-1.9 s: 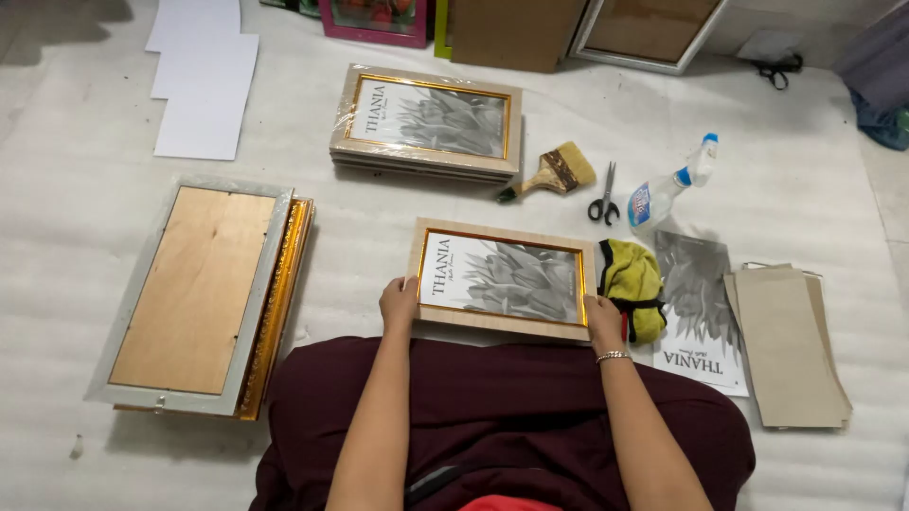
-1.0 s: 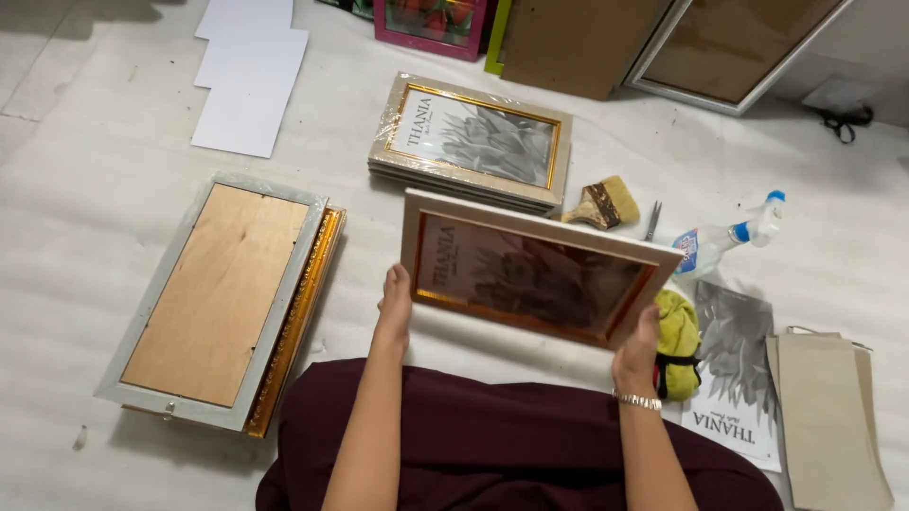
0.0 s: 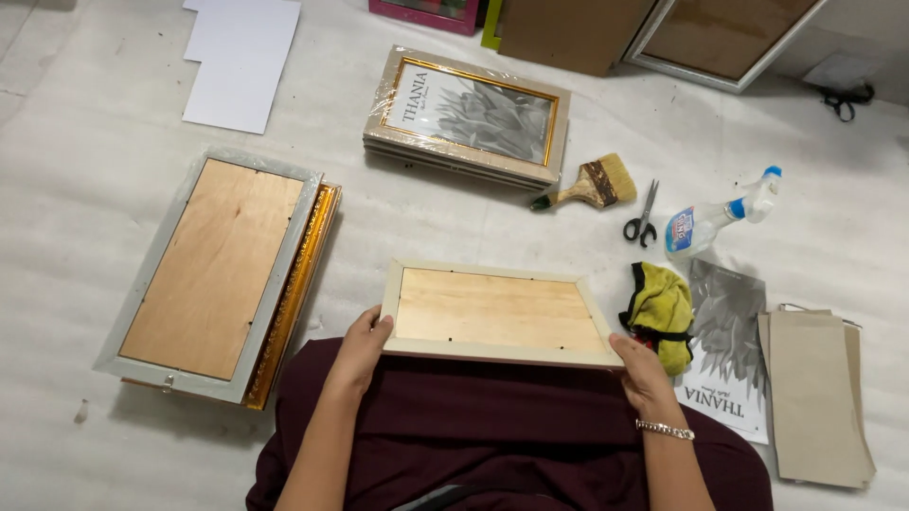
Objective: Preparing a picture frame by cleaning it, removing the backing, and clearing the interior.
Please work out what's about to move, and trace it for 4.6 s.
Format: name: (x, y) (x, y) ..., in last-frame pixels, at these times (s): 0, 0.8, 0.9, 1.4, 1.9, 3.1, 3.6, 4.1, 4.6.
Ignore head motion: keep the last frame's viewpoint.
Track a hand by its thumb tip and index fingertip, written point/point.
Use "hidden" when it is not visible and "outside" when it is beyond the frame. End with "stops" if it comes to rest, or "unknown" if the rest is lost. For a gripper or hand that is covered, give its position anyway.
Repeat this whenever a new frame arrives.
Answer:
beige picture frame with gold trim: (496, 312) (474, 101) (473, 106) stops
grey picture frame with wooden backing: (214, 268) (214, 268) (214, 268) (214, 268) (214, 268) (215, 254) (363, 255) (515, 263) (520, 267)
left hand: (389, 319)/(383, 309) (363, 115)/(362, 104) (366, 118)/(365, 109) (376, 132)/(353, 116) (276, 324)/(253, 305) (182, 374)/(146, 377) (258, 342)/(230, 309) (417, 274)/(413, 251) (429, 280)/(423, 255)
right hand: (617, 335)/(615, 331) (566, 137)/(571, 135) (565, 139)/(568, 137) (549, 158)/(566, 152) (443, 300)/(439, 293) (301, 170)/(306, 158) (462, 254)/(476, 242) (590, 311)/(599, 304) (595, 314)/(611, 307)

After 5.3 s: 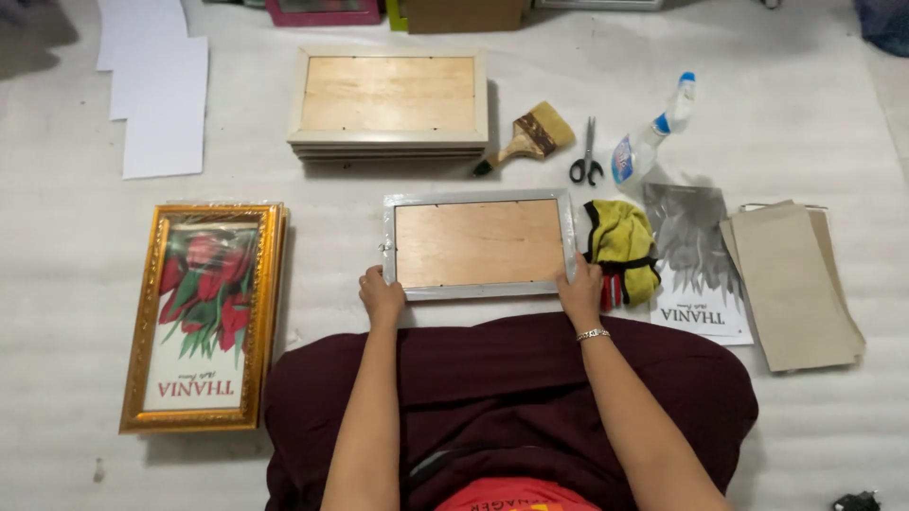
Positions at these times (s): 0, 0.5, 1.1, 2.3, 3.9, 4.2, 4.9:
grey picture frame with wooden backing: (479, 244) (480, 248) (478, 250) (482, 253) (484, 254) (484, 253) (486, 263)
yellow cloth with black edging: (622, 248) (618, 236) (662, 213) (611, 235) stops
wide wooden paintbrush: (530, 136) (530, 136) (530, 136) (530, 136) (572, 257) (617, 228) (588, 214)
left hand: (393, 288)/(381, 271) (402, 277)/(382, 263) (396, 280)/(384, 258) (409, 267)/(385, 263) (408, 269)/(385, 265) (406, 270)/(357, 259) (411, 276)/(360, 265)
right hand: (558, 273)/(577, 252) (610, 251)/(627, 226) (658, 238)/(670, 217) (503, 181)/(517, 159) (559, 250)/(565, 237) (582, 230)/(607, 212) (567, 210)/(578, 186)

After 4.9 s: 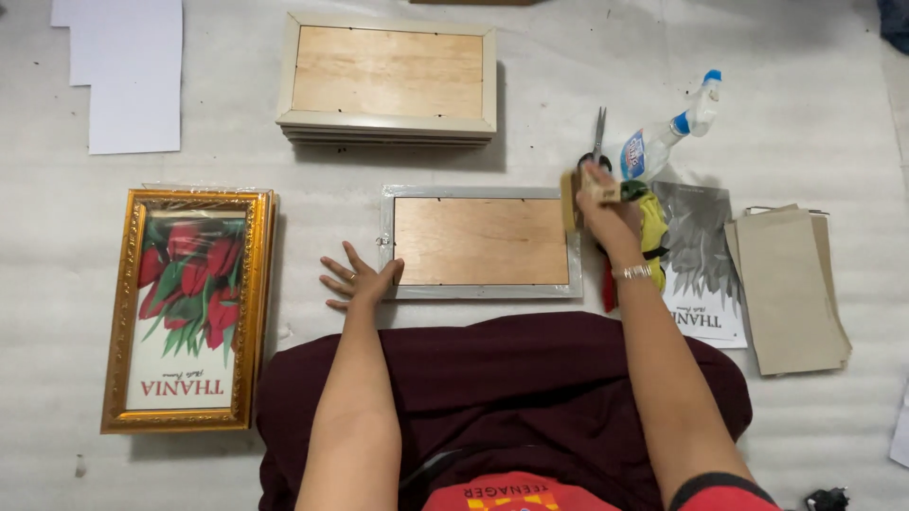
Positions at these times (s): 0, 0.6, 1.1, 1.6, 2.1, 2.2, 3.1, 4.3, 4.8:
grey picture frame with wooden backing: (480, 243) (478, 244) (485, 256) (481, 258) (482, 263) (482, 262) (478, 258) stops
wide wooden paintbrush: (594, 197) (588, 211) (560, 290) (545, 285) (403, 284) (406, 262) (421, 204) (412, 211) (591, 209)
left hand: (400, 258)/(344, 243) (398, 254)/(343, 244) (388, 285)/(375, 282) (371, 274)/(377, 278) (360, 275)/(376, 279) (353, 275)/(368, 280) (358, 268)/(378, 274) (358, 262)/(377, 267) (362, 261)/(377, 266)
right hand: (577, 197)/(590, 170) (571, 206)/(595, 179) (551, 302)/(555, 284) (551, 303)/(550, 285) (405, 296)/(413, 287) (401, 277)/(406, 260) (409, 209)/(423, 211) (423, 218)/(411, 203) (599, 218)/(589, 201)

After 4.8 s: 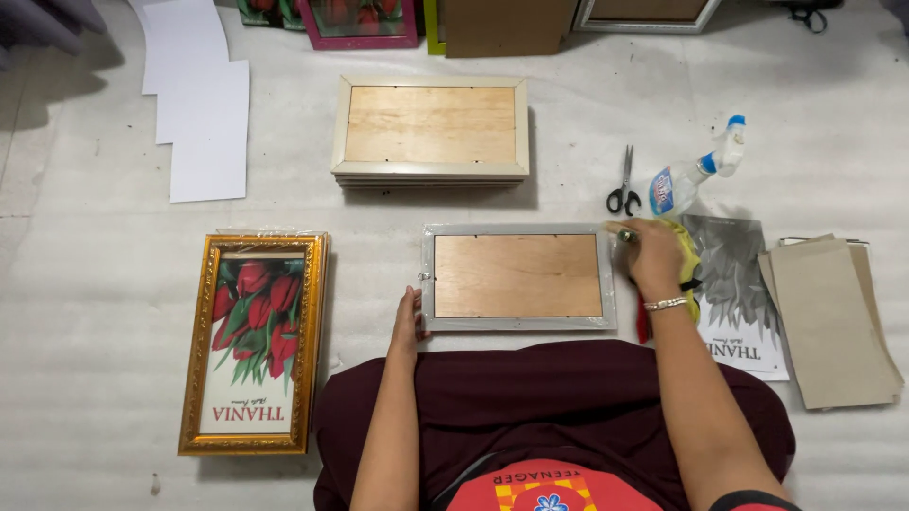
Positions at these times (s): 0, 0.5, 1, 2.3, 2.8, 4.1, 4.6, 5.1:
wide wooden paintbrush: (621, 233) (642, 245) (617, 241) (560, 244) (515, 296) (479, 274) (488, 210) (461, 261)
right hand: (630, 241)/(619, 225) (641, 253)/(645, 244) (615, 244)/(635, 250) (560, 250)/(578, 246) (520, 301)/(533, 293) (476, 282)/(488, 276) (480, 224)/(497, 219) (457, 265)/(476, 260)

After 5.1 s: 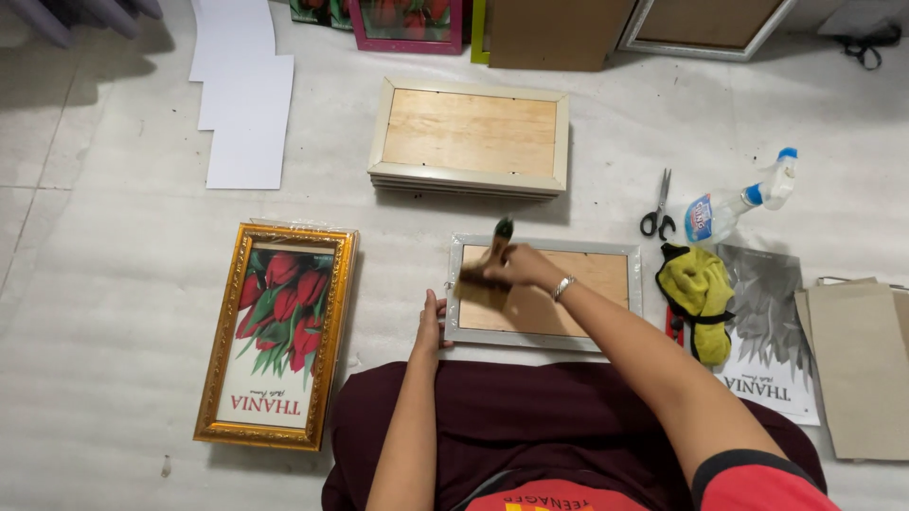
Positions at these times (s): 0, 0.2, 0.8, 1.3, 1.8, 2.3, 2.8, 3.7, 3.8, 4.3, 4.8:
wide wooden paintbrush: (487, 273) (504, 212) (563, 236) (590, 251) (546, 270) (575, 287) (558, 303) (523, 317) (567, 321) (636, 349) (665, 324)
right hand: (483, 277)/(502, 273) (494, 223)/(511, 224) (558, 243)/(565, 245) (585, 250)/(594, 232) (537, 275)/(550, 273) (576, 300)/(578, 292) (544, 304)/(555, 308) (517, 323)/(526, 305) (558, 326)/(570, 314) (625, 352)/(644, 345) (662, 320)/(676, 325)

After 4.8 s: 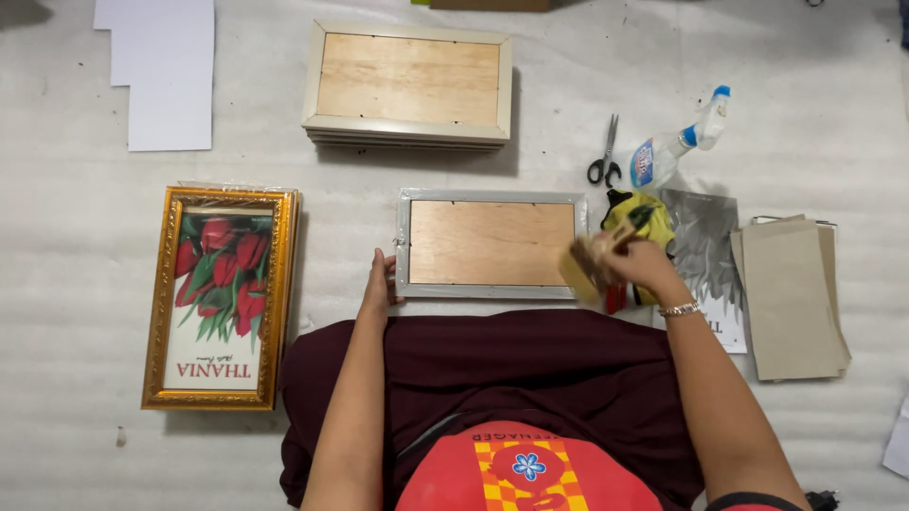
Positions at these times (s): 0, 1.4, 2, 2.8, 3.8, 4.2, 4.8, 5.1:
wide wooden paintbrush: (599, 257) (388, 199) (431, 168) (572, 263) (528, 251) (529, 202) (523, 179) (445, 260)
left hand: (377, 245)/(399, 256) (362, 242)/(396, 251) stops
right hand: (595, 253)/(610, 257) (391, 205)/(387, 194) (425, 179)/(432, 165) (569, 265)/(576, 260) (530, 254)/(531, 243) (522, 204)/(540, 205) (522, 187)/(521, 166) (445, 267)/(447, 252)

